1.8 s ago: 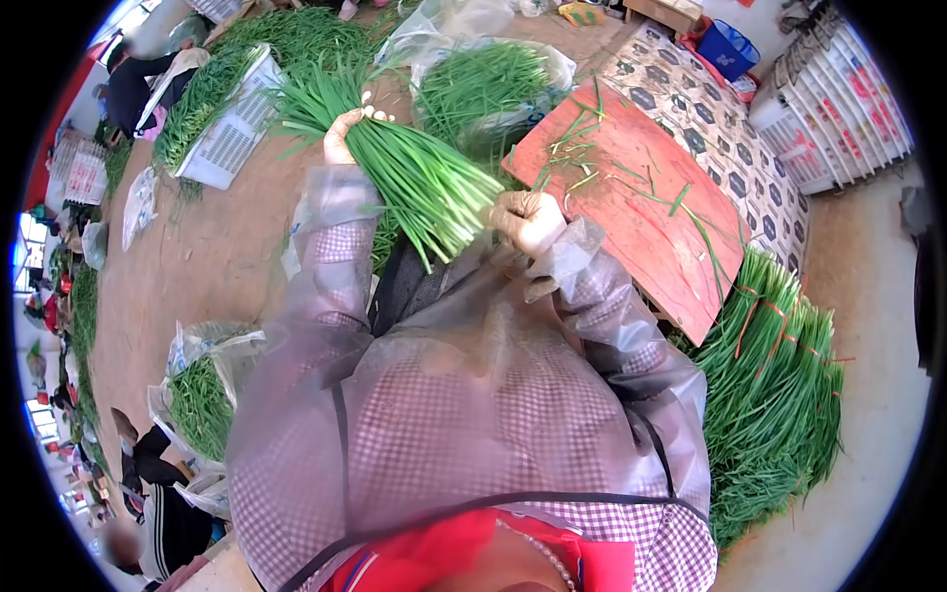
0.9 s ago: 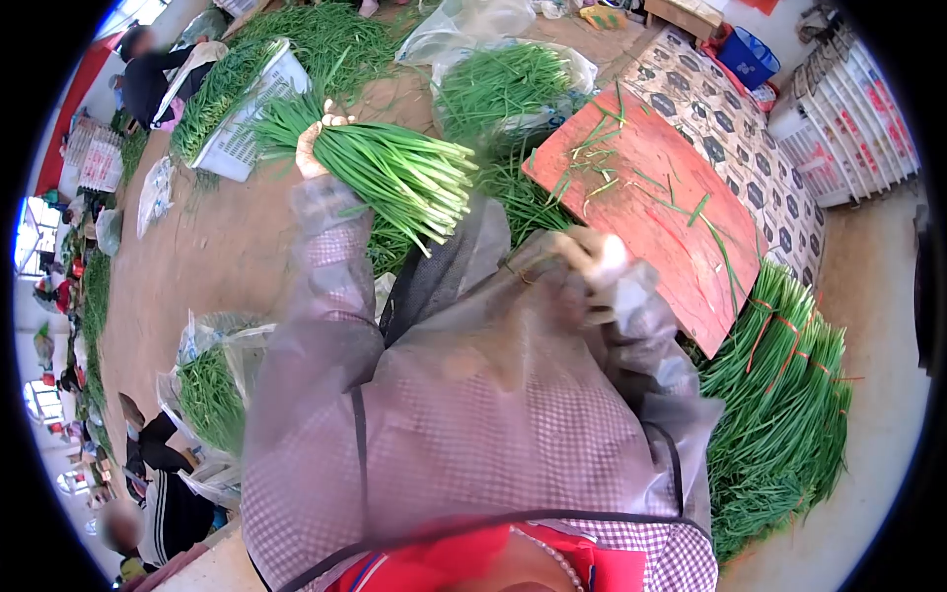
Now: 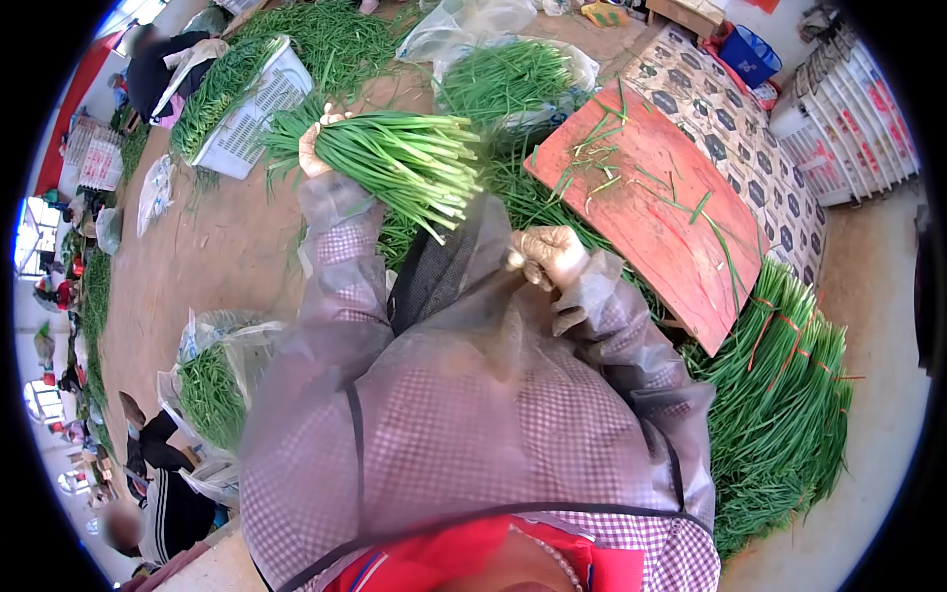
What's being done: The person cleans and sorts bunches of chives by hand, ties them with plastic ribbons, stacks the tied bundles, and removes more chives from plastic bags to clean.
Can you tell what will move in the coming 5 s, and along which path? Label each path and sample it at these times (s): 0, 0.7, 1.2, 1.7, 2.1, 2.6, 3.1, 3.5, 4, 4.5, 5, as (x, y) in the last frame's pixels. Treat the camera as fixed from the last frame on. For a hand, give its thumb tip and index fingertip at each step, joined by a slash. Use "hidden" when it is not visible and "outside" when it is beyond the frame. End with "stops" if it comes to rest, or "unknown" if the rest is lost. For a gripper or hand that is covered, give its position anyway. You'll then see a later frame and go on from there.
bunch of green chives: (367, 151) (373, 157) (361, 158) (357, 162) (360, 161) (385, 171) (473, 177) (487, 181) (530, 204) (524, 143) (578, 148)
left hand: (313, 125)/(329, 106) (318, 128)/(335, 99) (307, 134)/(322, 90) (307, 139)/(320, 87) (325, 140)/(339, 85) (358, 152)/(393, 94) (470, 165)/(519, 125) (499, 170)/(542, 138) (566, 166)/(589, 165) (543, 110)/(557, 102) (619, 134)/(609, 111)
right hand: (514, 241)/(511, 256) (523, 205)/(515, 191) (483, 210)/(472, 186) (474, 216)/(470, 197) (472, 224)/(469, 199) (583, 222)/(574, 176) (536, 61)/(525, 50) (648, 69)/(643, 71) (501, 86)/(497, 93) (553, 135)/(573, 86) (569, 138)/(557, 110)

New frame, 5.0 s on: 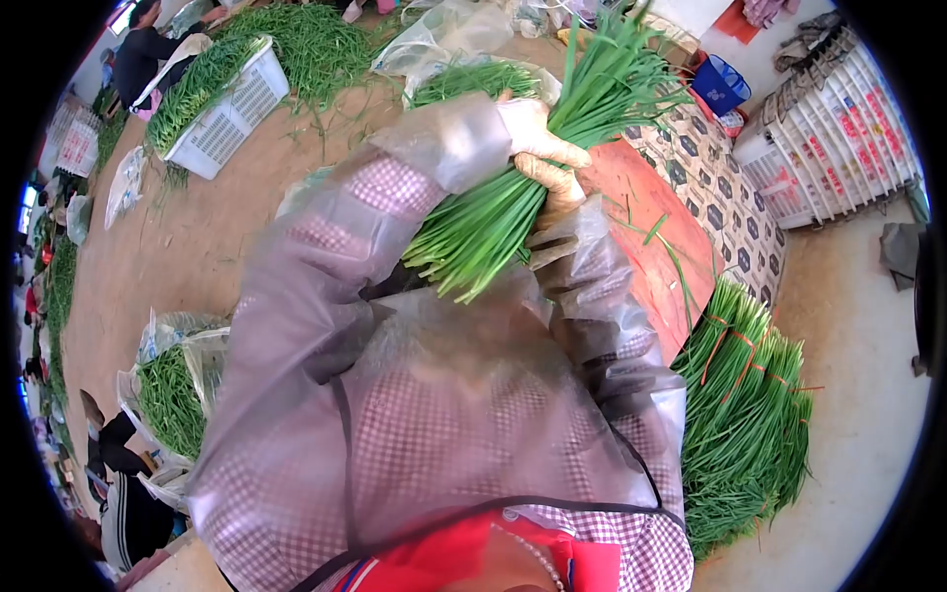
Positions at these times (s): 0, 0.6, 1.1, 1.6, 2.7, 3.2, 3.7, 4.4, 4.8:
bunch of green chives: (533, 170) (592, 165) (625, 179) (636, 200) (681, 239) (672, 237) (688, 246) (685, 243) (675, 240)
left hand: (572, 158)/(566, 136) (539, 190)/(543, 171) (493, 191)/(509, 181) (514, 253)/(501, 247) (505, 233)/(517, 227) (577, 230)/(569, 184) (506, 203)/(515, 198) (522, 245)/(524, 254) (551, 213)/(556, 201)
right hand: (524, 160)/(515, 133) (603, 141)/(601, 130) (662, 164)/(650, 152) (674, 190)/(663, 159) (725, 233)/(718, 202) (697, 236)/(701, 197) (722, 246)/(720, 224) (721, 244)/(720, 223) (707, 240)/(709, 212)

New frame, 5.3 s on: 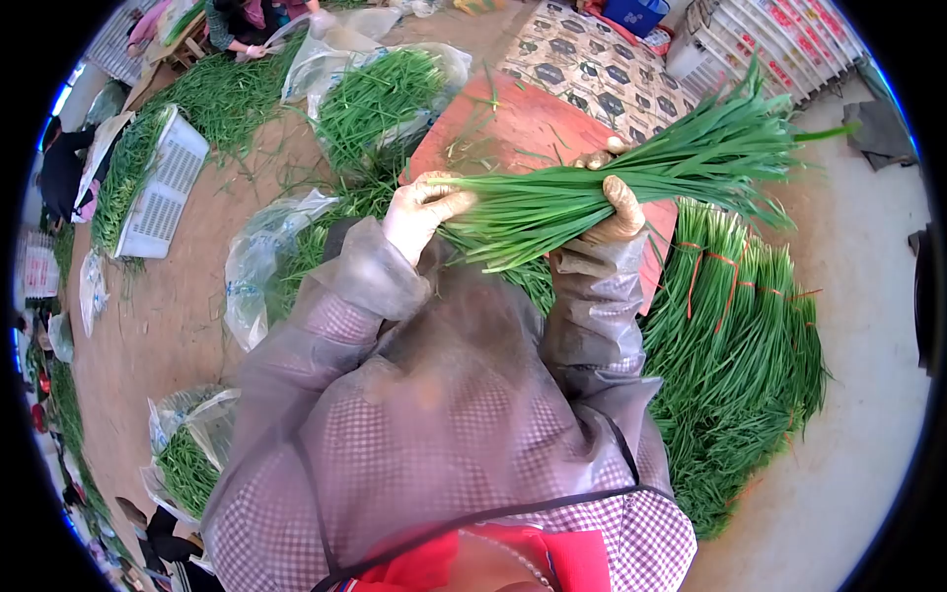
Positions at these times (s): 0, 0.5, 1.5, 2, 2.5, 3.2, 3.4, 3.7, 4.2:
bunch of green chives: (595, 192) (668, 237) (597, 195) (599, 156) stops
clear plastic bag with blue lettering: (262, 247) (262, 247) (262, 247) (262, 247) (239, 260) (235, 242) (236, 242) (237, 238) (253, 243)
left hand: (469, 200)/(468, 188) (408, 191)/(420, 190) (280, 215)/(290, 201) (225, 245)/(236, 230) (258, 317)/(262, 313) (224, 286)/(206, 276) (217, 286)/(201, 279) (228, 283)/(221, 278) (240, 287)/(233, 286)
right hand: (612, 185)/(614, 145) (700, 221)/(687, 197) (630, 178)/(651, 183) (562, 233)/(576, 195) (337, 212)/(328, 203) (305, 295)/(298, 280) (301, 289)/(308, 286) (278, 224)/(276, 210) (299, 239)/(292, 227)

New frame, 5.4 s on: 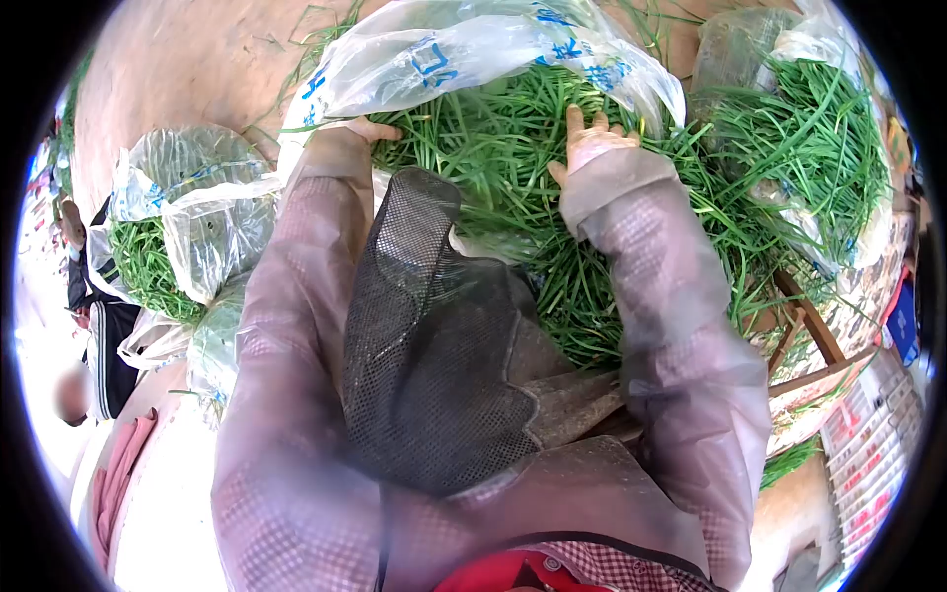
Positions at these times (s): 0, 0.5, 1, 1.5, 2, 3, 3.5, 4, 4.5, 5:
bunch of green chives: hidden (486, 138) (541, 146) (572, 152) (539, 220) (766, 550) (627, 568) (511, 591) outside outside
clear plastic bag with blue lettering: (466, 52) (466, 52) (453, 84) outside stops
left hand: (394, 130)/(379, 99) (459, 161)/(437, 134) (363, 132)/(376, 108) (503, 180)/(502, 180) (559, 281)/(568, 244) (672, 588)/(758, 482) (535, 582)/(590, 550) (496, 570)/(535, 557) outside outside
right hand: (546, 166)/(562, 114) (447, 166)/(481, 130) (532, 168)/(532, 150) (548, 181)/(538, 160) (525, 301)/(560, 206) (677, 564)/(725, 548) (579, 559)/(617, 553) (517, 554)/(627, 589) outside outside

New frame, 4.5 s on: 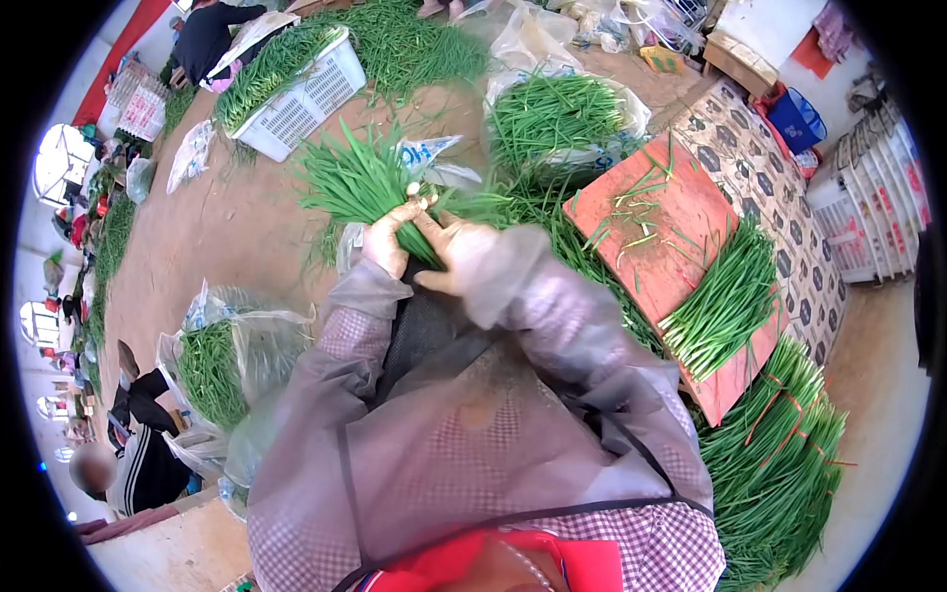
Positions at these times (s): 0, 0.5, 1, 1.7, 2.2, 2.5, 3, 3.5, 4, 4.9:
bunch of green chives: (382, 200) (382, 254) (354, 245) (350, 250) (341, 253) (348, 251) (352, 251) (353, 254) (345, 270) (338, 283)
left hand: (413, 206)/(414, 189) (310, 196)/(318, 178) (280, 225)/(277, 217) (276, 229)/(276, 222) (274, 239)/(275, 234) (277, 242)/(279, 239) (282, 252)/(285, 250) (279, 246)/(277, 244) (263, 254)/(262, 247) (267, 255)/(267, 246)
right hand: (427, 259)/(426, 205) (483, 313)/(451, 281) (597, 272)/(591, 274) (472, 256)/(460, 242) (572, 211)/(560, 230) (555, 291)/(570, 257) (531, 229)/(522, 239) (456, 291)/(454, 302) (488, 273)/(478, 256) (391, 259)/(386, 254)

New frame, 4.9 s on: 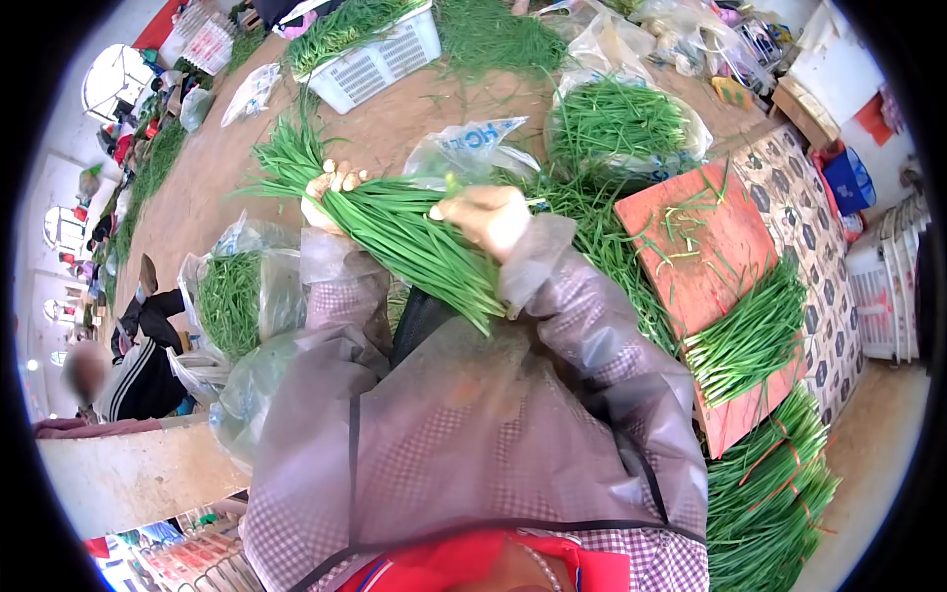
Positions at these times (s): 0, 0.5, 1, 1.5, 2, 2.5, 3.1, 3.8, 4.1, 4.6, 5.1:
bunch of green chives: (388, 222) (391, 218) (384, 221) (390, 222) (387, 224) (397, 224) (397, 206) (401, 206) (395, 198) (397, 195) (388, 184)
left hand: (324, 180)/(326, 171) (316, 182)/(318, 172) (303, 185)/(303, 173) (303, 183)/(305, 172) (295, 186)/(302, 171) (304, 181)/(311, 166) (311, 169)/(318, 168) (325, 163)/(331, 164) (312, 174)/(320, 173) (323, 165)/(327, 166) (309, 163)/(315, 161)
right hand: (450, 202)/(445, 198) (477, 291)/(494, 289) (477, 252)/(472, 237) (508, 238)/(501, 214) (553, 226)/(540, 229) (525, 202)/(516, 207) (506, 243)/(502, 233) (532, 208)/(524, 196) (594, 243)/(598, 237) (520, 216)/(509, 208) (618, 267)/(624, 261)

